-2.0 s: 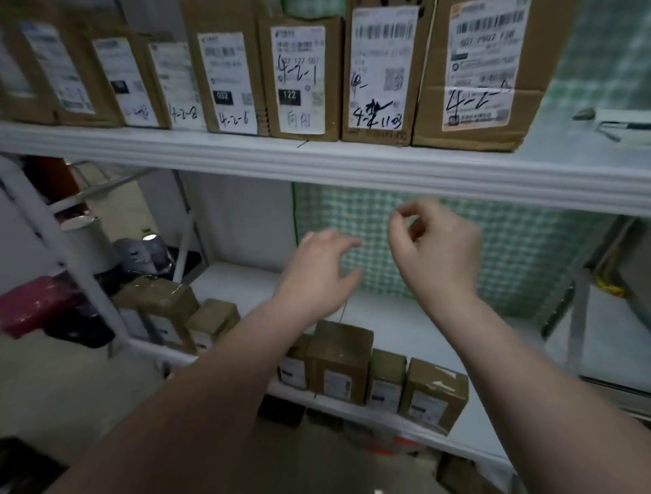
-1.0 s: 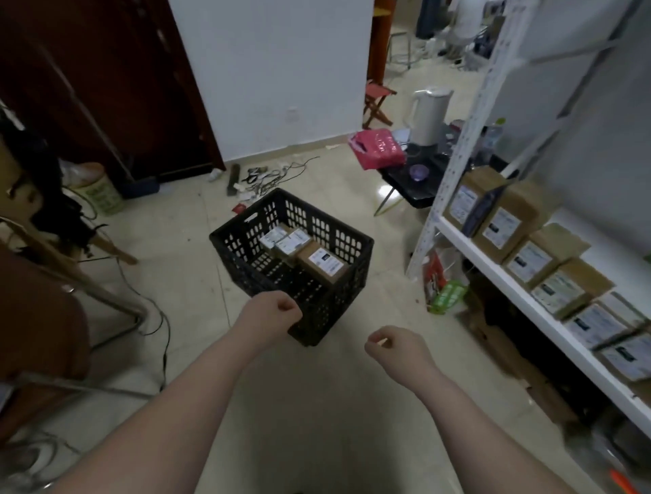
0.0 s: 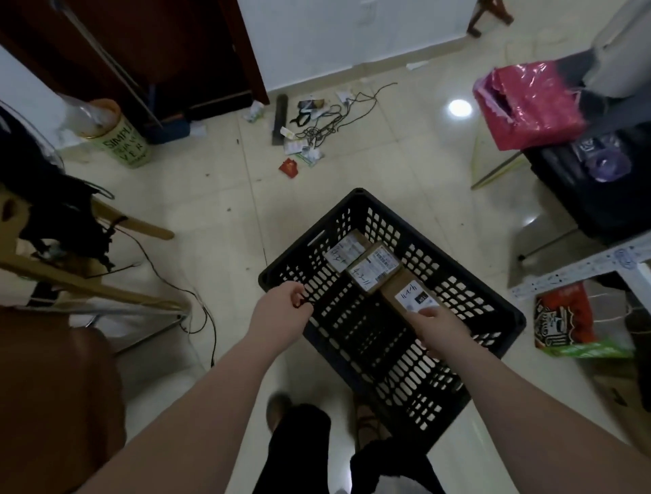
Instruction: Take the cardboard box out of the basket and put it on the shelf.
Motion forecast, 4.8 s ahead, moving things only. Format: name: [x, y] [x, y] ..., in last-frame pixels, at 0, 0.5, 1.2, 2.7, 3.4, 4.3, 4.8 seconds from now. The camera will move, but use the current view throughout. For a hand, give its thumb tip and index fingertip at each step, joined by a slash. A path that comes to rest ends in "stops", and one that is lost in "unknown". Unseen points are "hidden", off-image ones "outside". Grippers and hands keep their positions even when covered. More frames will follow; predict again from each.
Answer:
small cardboard box marked 4-3-11: [373, 269] [373, 269] [380, 263] outside hidden hidden hidden
left hand: [309, 301]/[303, 284] [316, 247]/[323, 215] [322, 250]/[329, 221] outside unknown
right hand: [406, 311]/[412, 315] [366, 269]/[392, 280] [351, 259]/[393, 259] outside unknown

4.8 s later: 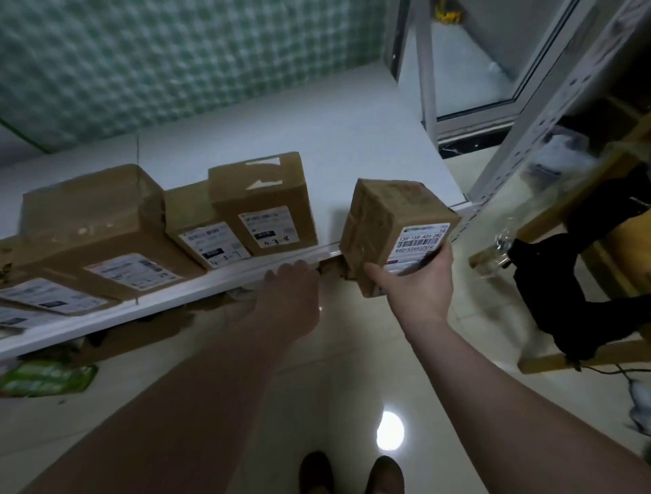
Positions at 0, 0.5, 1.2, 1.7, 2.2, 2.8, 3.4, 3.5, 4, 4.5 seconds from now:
small cardboard box marked 4-3-11: [397, 234] [366, 210] [356, 197] [350, 191] stops
left hand: [310, 293]/[315, 274] [316, 278]/[321, 242] [319, 288]/[322, 254] [319, 291]/[319, 257] [312, 294]/[311, 277] outside unknown
right hand: [364, 266]/[423, 237] [337, 237]/[406, 208] [360, 239]/[385, 224] [352, 231]/[359, 218] [350, 253]/[360, 245] outside unknown

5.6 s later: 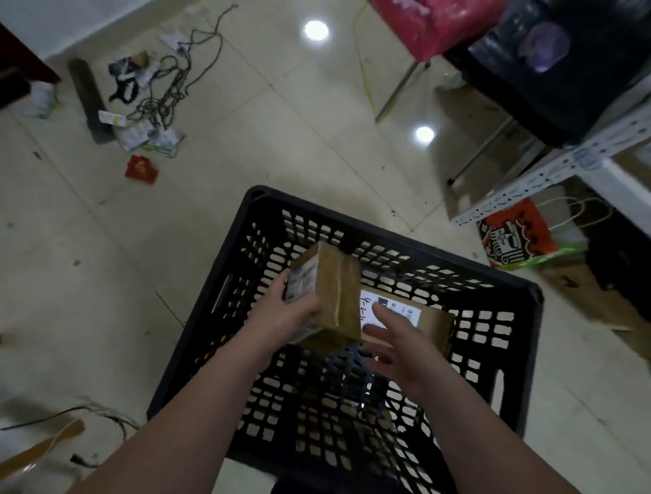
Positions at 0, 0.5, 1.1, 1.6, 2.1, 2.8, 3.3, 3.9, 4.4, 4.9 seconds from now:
small cardboard box marked 4-3-1: [323, 296] [562, 303] hidden hidden hidden outside outside outside outside outside
left hand: [327, 299]/[297, 262] [509, 290]/[573, 316] unknown
right hand: [366, 304]/[366, 309] outside/[593, 335] unknown

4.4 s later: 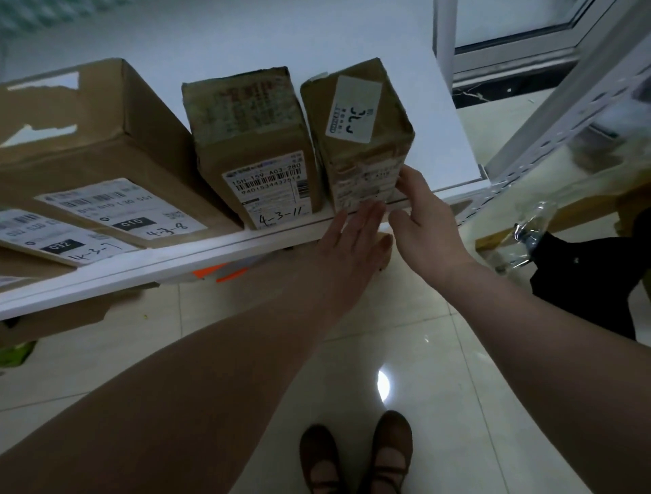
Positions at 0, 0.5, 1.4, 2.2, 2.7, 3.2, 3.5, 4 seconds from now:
small cardboard box marked 4-3-1: [357, 135] [351, 132] [349, 123] [351, 132] [342, 162] stops
left hand: [373, 243]/[381, 225] [370, 243]/[377, 223] [312, 263]/[329, 226] [313, 270]/[326, 227] [256, 342]/[253, 346] outside unknown
right hand: [398, 212]/[385, 167] [403, 214]/[388, 167] [371, 195]/[373, 130] [366, 204]/[358, 151] [354, 274]/[351, 287] outside unknown

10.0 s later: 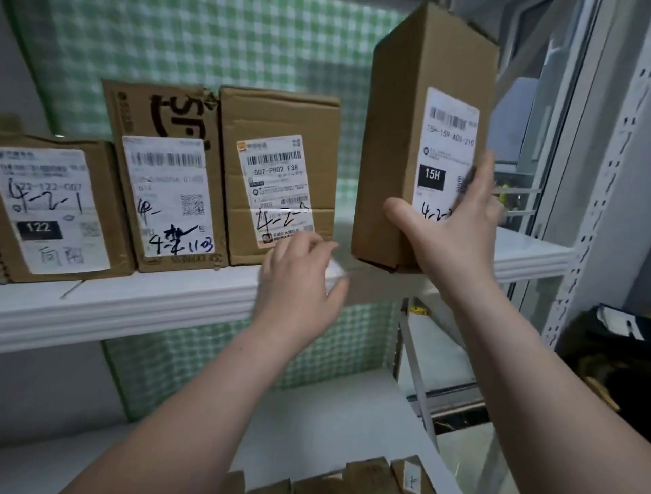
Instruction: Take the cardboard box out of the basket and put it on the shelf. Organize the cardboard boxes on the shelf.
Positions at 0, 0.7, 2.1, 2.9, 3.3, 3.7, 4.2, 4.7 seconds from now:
tall cardboard box marked 4-2-71: [425, 143] [396, 152] [371, 159] [374, 151] [374, 151] [374, 151] [374, 151] hidden
left hand: [349, 273]/[335, 241] [360, 267]/[341, 269] [364, 297]/[366, 248] [321, 291]/[319, 242] [241, 289]/[223, 259] [201, 311]/[174, 291] [164, 309]/[154, 258] outside
right hand: [395, 200]/[493, 146] [350, 227]/[423, 169] [401, 173]/[377, 183] [382, 190]/[392, 153] [317, 245]/[276, 228] [272, 257]/[233, 245] [222, 262]/[185, 244] [100, 266]/[69, 251]

